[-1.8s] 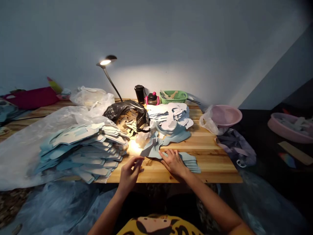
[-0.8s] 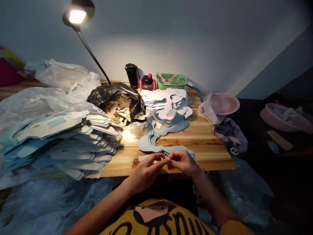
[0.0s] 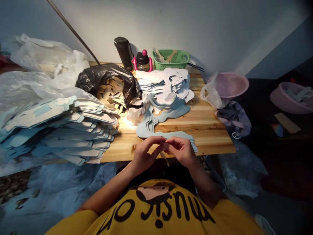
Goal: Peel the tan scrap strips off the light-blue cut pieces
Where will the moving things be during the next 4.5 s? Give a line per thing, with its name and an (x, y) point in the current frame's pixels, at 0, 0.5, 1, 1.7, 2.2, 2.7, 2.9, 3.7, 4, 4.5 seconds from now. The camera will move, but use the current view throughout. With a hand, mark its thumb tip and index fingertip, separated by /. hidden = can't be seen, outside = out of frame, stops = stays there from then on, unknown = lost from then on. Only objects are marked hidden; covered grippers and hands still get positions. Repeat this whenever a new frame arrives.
white adhesive strip with tan backing: (164, 151) (157, 140) (157, 141) (150, 146) (150, 147) (150, 146) (150, 146) (154, 129) (151, 131) (153, 135)
left hand: (162, 146)/(165, 141) (160, 135)/(166, 131) (156, 133)/(159, 133) (154, 136)/(158, 134) (157, 134)/(156, 135) (155, 134)/(155, 134) (154, 133)/(154, 134) (140, 125)/(143, 131) (150, 131)/(151, 133) (152, 134)/(151, 138)
right hand: (164, 145)/(163, 145) (161, 135)/(164, 139) (159, 132)/(159, 134) (158, 133)/(157, 135) (158, 132)/(158, 134) (158, 131)/(158, 133) (156, 135)/(158, 134) (169, 128)/(169, 123) (155, 129)/(150, 127) (157, 131)/(155, 134)

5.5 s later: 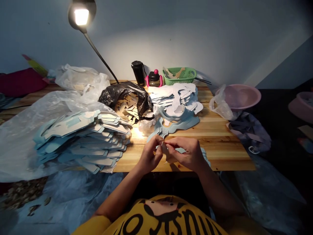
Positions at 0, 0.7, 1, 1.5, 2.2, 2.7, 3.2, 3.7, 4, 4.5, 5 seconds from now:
white adhesive strip with tan backing: (167, 152) (169, 152) (170, 146) (178, 148) (186, 148) (209, 147) (182, 152) (177, 141) (166, 137) (181, 160) (183, 160)
light-blue U-shaped cut piece: (153, 134) (153, 134) (153, 134) (153, 134) (153, 133) (149, 141) stops
stack of light-blue U-shaped pieces: (158, 132) (158, 132) (158, 132) (158, 132) (156, 130) (153, 140) stops
left hand: (162, 146)/(163, 150) (158, 143)/(159, 147) (161, 138)/(161, 142) (167, 138)/(168, 141) (172, 139)/(173, 136) (166, 152)/(174, 146) (174, 151)/(172, 154) (158, 148)/(163, 144) (159, 150)/(163, 148) (164, 156)/(166, 153) (165, 154)/(164, 155)
right hand: (168, 146)/(164, 147) (184, 135)/(182, 135) (173, 161)/(181, 147) (191, 155)/(188, 143) (195, 156)/(191, 153) (209, 152)/(208, 153) (195, 164)/(186, 152) (200, 146)/(192, 144) (186, 175)/(182, 175) (181, 160)/(175, 153) (183, 159)/(186, 161)

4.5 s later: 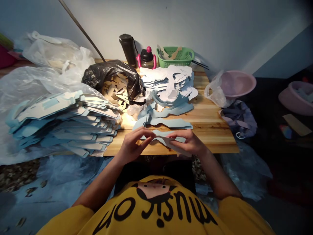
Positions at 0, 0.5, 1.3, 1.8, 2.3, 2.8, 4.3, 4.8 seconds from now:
white adhesive strip with tan backing: (170, 144) (173, 144) (167, 147) (154, 144) (153, 144) (160, 145) (168, 142) (166, 142)
left hand: (153, 139)/(155, 136) (156, 138)/(154, 139) (150, 138)/(151, 138) (147, 136)/(142, 136) (142, 136)/(138, 138) (142, 138)/(143, 137) (153, 137)/(152, 139) (148, 136)/(149, 134)
right hand: (170, 143)/(165, 137) (173, 143)/(176, 145) (173, 155)/(168, 146) (165, 157)/(158, 147) (165, 152)/(161, 147) (171, 162)/(168, 148) (182, 143)/(181, 145) (181, 142)/(181, 144)

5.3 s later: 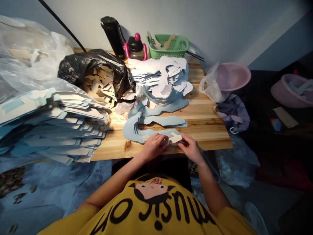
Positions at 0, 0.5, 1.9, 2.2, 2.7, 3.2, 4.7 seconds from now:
white adhesive strip with tan backing: (169, 140) (171, 140) (171, 139) (171, 141) (171, 141) (172, 140) (173, 151)
left hand: (167, 144)/(167, 140) (167, 144)/(170, 141) (164, 144)/(171, 137) (166, 144)/(170, 141) (166, 145)/(172, 144) (169, 147)/(174, 142) (164, 151)/(171, 146)
right hand: (178, 143)/(177, 141) (197, 133)/(196, 135) (190, 132)/(194, 134) (185, 142)/(186, 144) (183, 141)/(184, 145) (186, 143)/(183, 140) (199, 162)/(202, 159)

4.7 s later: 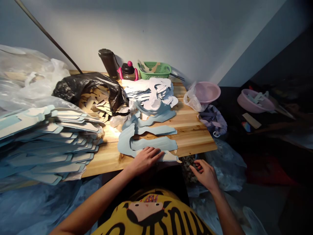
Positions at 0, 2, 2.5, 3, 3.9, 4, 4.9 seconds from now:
white adhesive strip with tan backing: hidden (97, 96) (143, 133) (133, 136) (158, 121) (159, 118) (153, 142)
light-blue U-shaped cut piece: (124, 142) (6, 122) stops
left hand: (157, 158)/(164, 152) (111, 112)/(114, 110) (150, 154)/(156, 149) (160, 139)/(165, 133) (144, 121)/(141, 120) (146, 118)/(144, 116) (137, 141)/(135, 143)
right hand: (190, 165)/(192, 162) (175, 159)/(174, 165) (155, 145)/(155, 149) (162, 134)/(166, 139) (166, 130)/(175, 121) (164, 126)/(173, 119) (165, 150)/(167, 145)

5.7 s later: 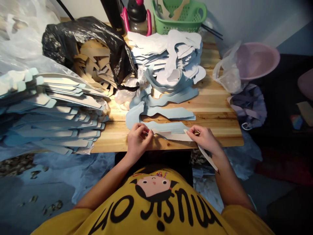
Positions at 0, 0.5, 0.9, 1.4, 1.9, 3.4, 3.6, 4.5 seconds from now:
white adhesive strip with tan backing: (171, 136) (170, 135) (169, 135) (170, 135) (175, 135) (178, 128) (175, 129) (178, 131)
left hand: (151, 131)/(149, 134) (150, 130)/(148, 133) (150, 129)/(148, 133) (150, 129)/(148, 132) (167, 142)/(172, 138) (170, 132)/(178, 125) (170, 132)/(177, 128) (171, 134)/(180, 127)

